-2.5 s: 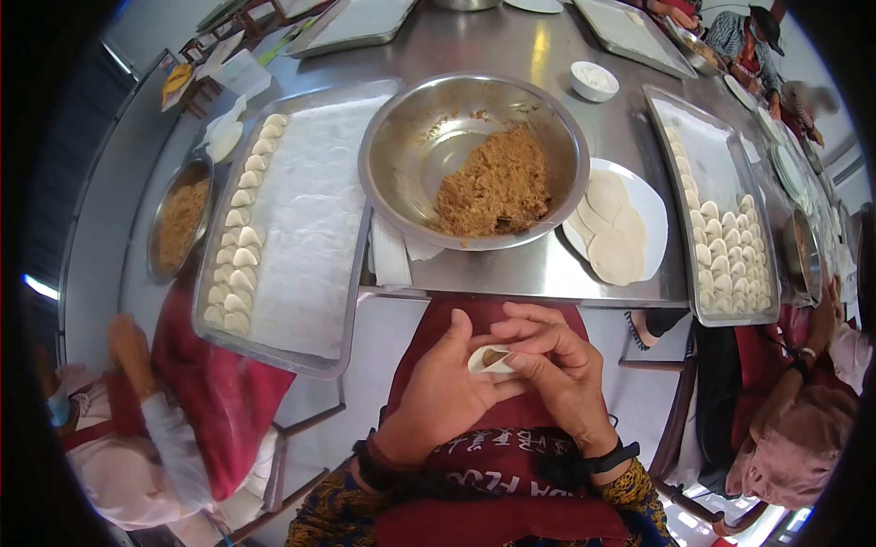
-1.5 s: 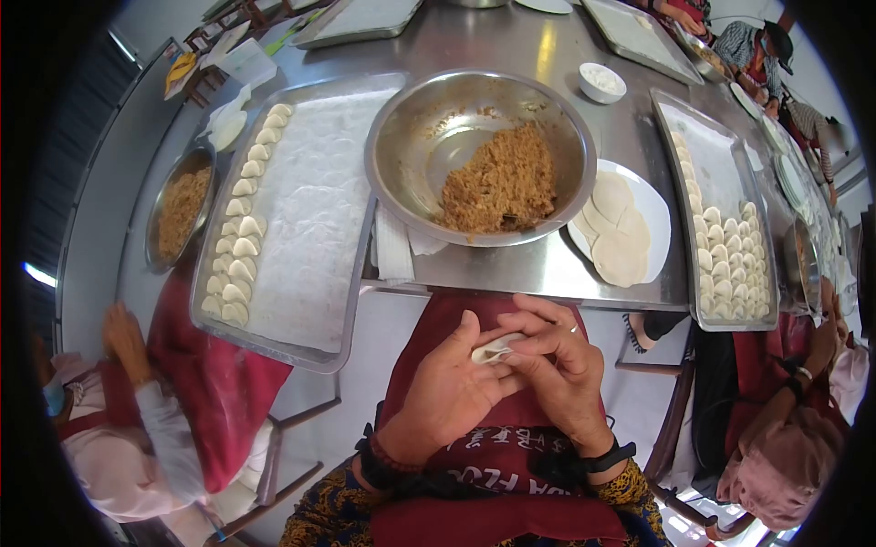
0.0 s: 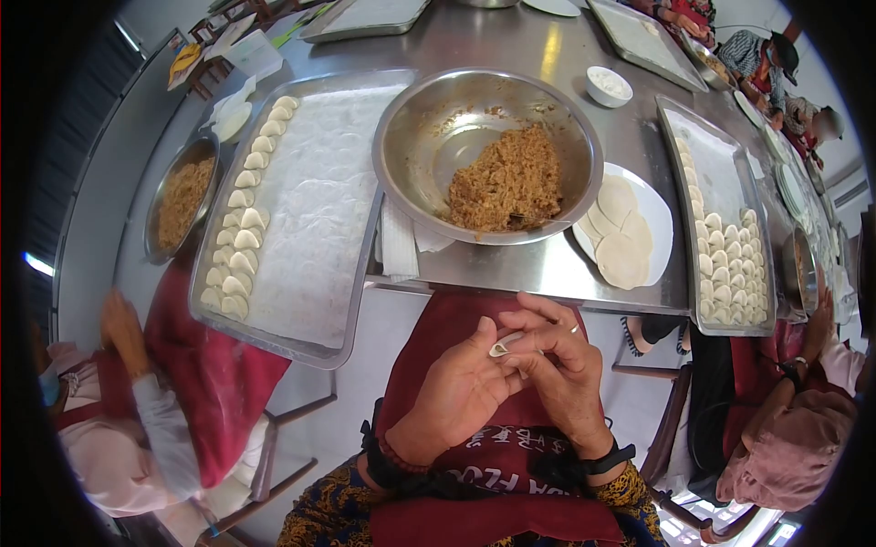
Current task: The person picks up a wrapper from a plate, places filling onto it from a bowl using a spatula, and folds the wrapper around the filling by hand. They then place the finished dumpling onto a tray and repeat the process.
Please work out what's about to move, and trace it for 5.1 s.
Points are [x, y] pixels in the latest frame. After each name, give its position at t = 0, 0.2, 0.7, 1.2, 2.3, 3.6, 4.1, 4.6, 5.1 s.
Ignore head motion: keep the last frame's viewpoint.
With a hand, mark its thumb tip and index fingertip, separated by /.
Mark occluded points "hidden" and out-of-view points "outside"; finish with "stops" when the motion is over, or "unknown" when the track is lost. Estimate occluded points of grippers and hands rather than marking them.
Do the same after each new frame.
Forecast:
left hand: [481, 315]/[529, 322] [486, 324]/[527, 326] [470, 313]/[532, 329] [469, 313]/[529, 321] [464, 314]/[528, 330] stops
right hand: [511, 356]/[511, 347] [508, 360]/[508, 347] [511, 361]/[507, 350] [504, 362]/[499, 351] [506, 360]/[500, 348] [517, 360]/[514, 345] [513, 366]/[512, 341] [514, 367]/[518, 324] [522, 358]/[526, 336]

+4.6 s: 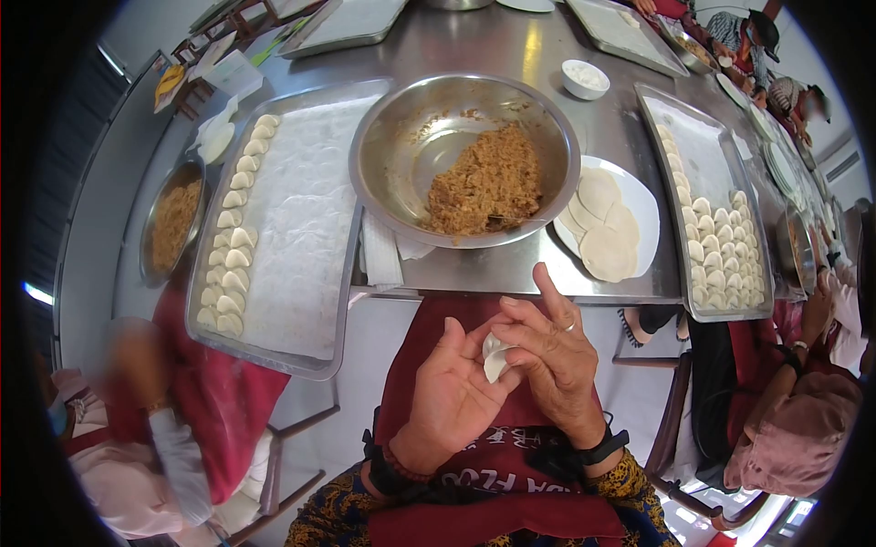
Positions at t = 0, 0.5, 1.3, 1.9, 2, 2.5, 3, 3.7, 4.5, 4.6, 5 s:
white dumpling: [495, 357] [495, 354] [486, 356] [489, 356] [491, 352] [568, 322] [679, 174] hidden hidden hidden [699, 191]
left hand: [442, 319]/[503, 311] [441, 319]/[503, 316] [432, 312]/[499, 320] [443, 305]/[514, 324] [445, 302]/[514, 323] [517, 260]/[577, 287] [492, 274]/[520, 287] [488, 279]/[513, 293] [498, 274]/[520, 287] [500, 277]/[522, 287] [494, 301]/[519, 310]
right hand: [498, 368]/[497, 326] [505, 359]/[508, 337] [487, 382]/[482, 359] [497, 366]/[490, 345] [508, 357]/[500, 344] [582, 313]/[576, 301] [685, 172]/[679, 170] [701, 182]/[699, 180] [703, 186]/[697, 174] [686, 196]/[681, 183] [613, 290]/[617, 248]

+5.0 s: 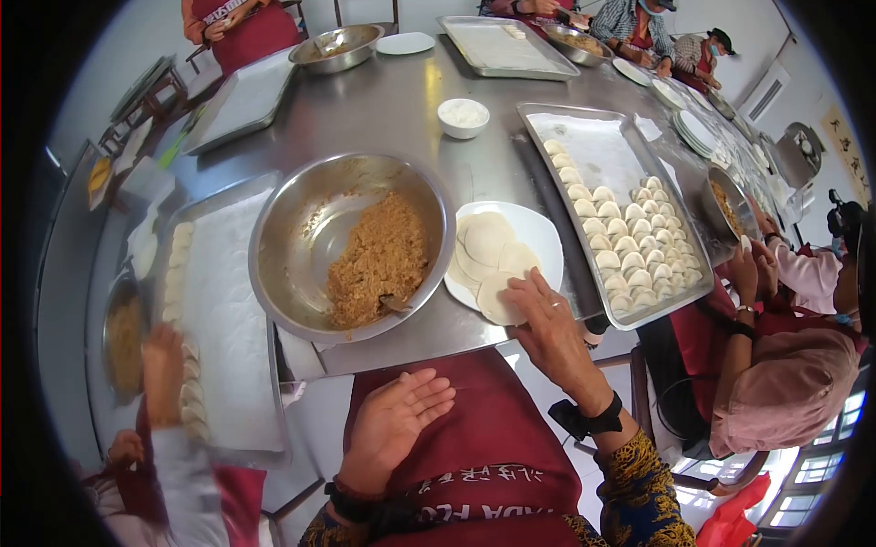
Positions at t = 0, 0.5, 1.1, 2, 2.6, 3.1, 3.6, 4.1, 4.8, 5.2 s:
round dumpling wrapper: [502, 299] [503, 289] [420, 391] [371, 403] [358, 398] [361, 394] [359, 388] [347, 387] [328, 386] [329, 392]
flat metal spatula: [394, 304] [394, 304] [394, 304] [394, 304] [405, 231] [403, 266] [402, 288] [390, 288] [354, 381] [360, 415]
left hand: [402, 375]/[431, 375] [411, 384]/[437, 384] [374, 373]/[439, 375] [335, 393]/[365, 372] [326, 388]/[352, 372] [330, 380]/[354, 364] [320, 374]/[351, 358] unknown
right hand: [519, 332]/[510, 295] [518, 306]/[516, 295] [443, 405]/[429, 397] [419, 320]/[423, 279] [415, 227]/[415, 226] [409, 252]/[410, 257] [412, 264]/[406, 276] [404, 257]/[393, 271] [405, 406]/[388, 389] [397, 464]/[379, 441]

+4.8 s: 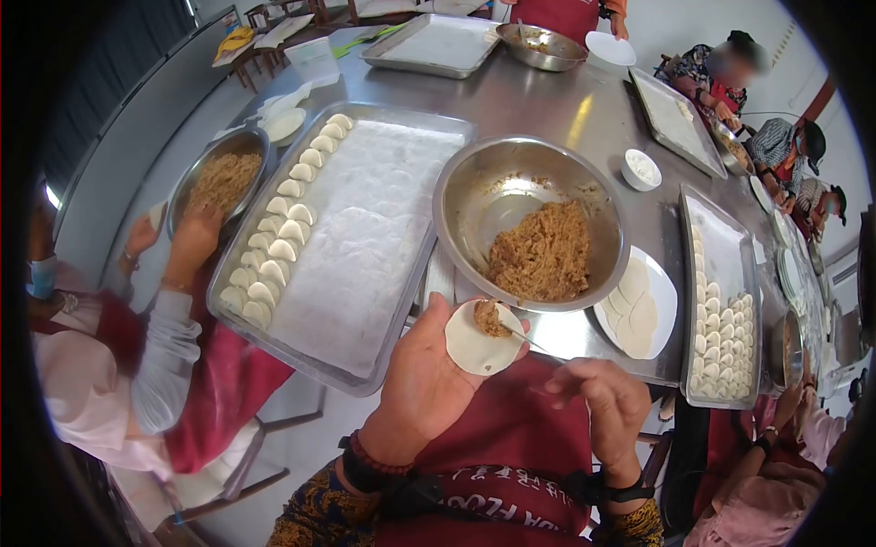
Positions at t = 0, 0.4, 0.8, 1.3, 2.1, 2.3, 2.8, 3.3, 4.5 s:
round dumpling wrapper: [483, 338] [478, 344] [473, 345] [470, 346] [499, 360] [508, 368] [519, 383] stops
flat metal spatula: [531, 343] [519, 376] [517, 367] [511, 367] [579, 275] stops
left hand: [433, 295]/[497, 296] [424, 303]/[487, 310] [419, 306]/[480, 310] [419, 308]/[476, 311] [453, 319]/[512, 329] [465, 325]/[523, 335] [499, 351]/[540, 350] [544, 399]/[544, 365] [535, 391]/[541, 355]
right hand: [587, 380]/[572, 362] [536, 433]/[542, 404] [548, 422]/[549, 402] [553, 409]/[546, 396] [600, 321]/[614, 293] [552, 383]/[565, 358] [533, 404]/[538, 393] [538, 388]/[541, 377] [559, 374]/[548, 369]

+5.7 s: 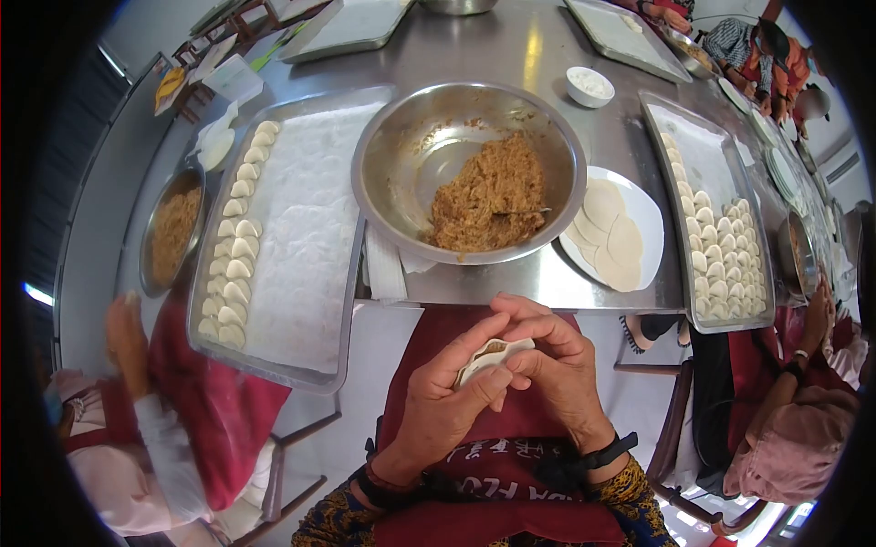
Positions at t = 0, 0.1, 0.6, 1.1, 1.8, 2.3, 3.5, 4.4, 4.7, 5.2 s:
round dumpling wrapper: [493, 360] [491, 361] [487, 370] [480, 367] [468, 376] [466, 361] [470, 371] [488, 358] [482, 357] [489, 360]
left hand: [502, 374]/[498, 316] [504, 377]/[502, 319] [513, 390]/[499, 317] [453, 350]/[499, 332] [435, 322]/[498, 343] [423, 321]/[501, 334] [431, 317]/[497, 332] [472, 335]/[499, 340] [452, 321]/[499, 327] [458, 328]/[501, 333]
right hand: [511, 352]/[511, 337] [507, 357]/[509, 341] [501, 374]/[493, 343] [497, 361]/[497, 349] [479, 381]/[470, 350] [485, 366]/[485, 356] [479, 376]/[474, 356] [481, 366]/[485, 339] [485, 367]/[482, 347] [492, 359]/[488, 344]

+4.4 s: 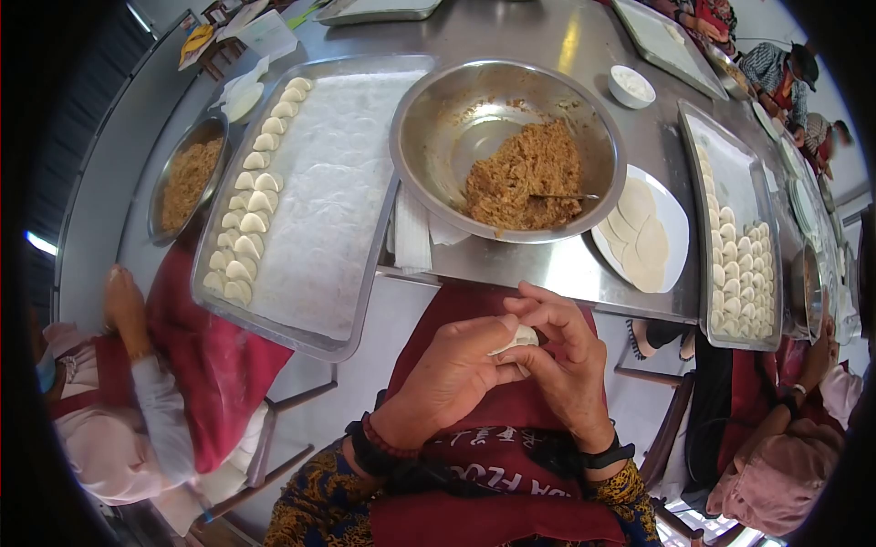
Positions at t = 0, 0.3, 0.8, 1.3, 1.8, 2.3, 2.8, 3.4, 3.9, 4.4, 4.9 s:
round dumpling wrapper: [516, 341] [508, 339] [515, 343] [523, 355] [522, 369] [521, 371] [504, 341] [501, 341] [505, 338] [509, 343] [519, 349]
left hand: [504, 314]/[528, 323] [483, 297]/[529, 310] [488, 305]/[530, 316] [490, 306]/[538, 321] [466, 301]/[530, 314] [457, 305]/[526, 315] [449, 305]/[522, 310] [447, 308]/[520, 312] [447, 305]/[523, 305] [450, 306]/[521, 309] [483, 327]/[523, 324]
right hand: [508, 348]/[515, 320] [509, 349]/[510, 328] [518, 342]/[518, 326] [518, 346]/[519, 321] [505, 355]/[497, 338] [502, 361]/[492, 340] [506, 354]/[501, 336] [496, 365]/[490, 350] [511, 346]/[506, 338] [507, 358]/[507, 327] [510, 364]/[504, 340]

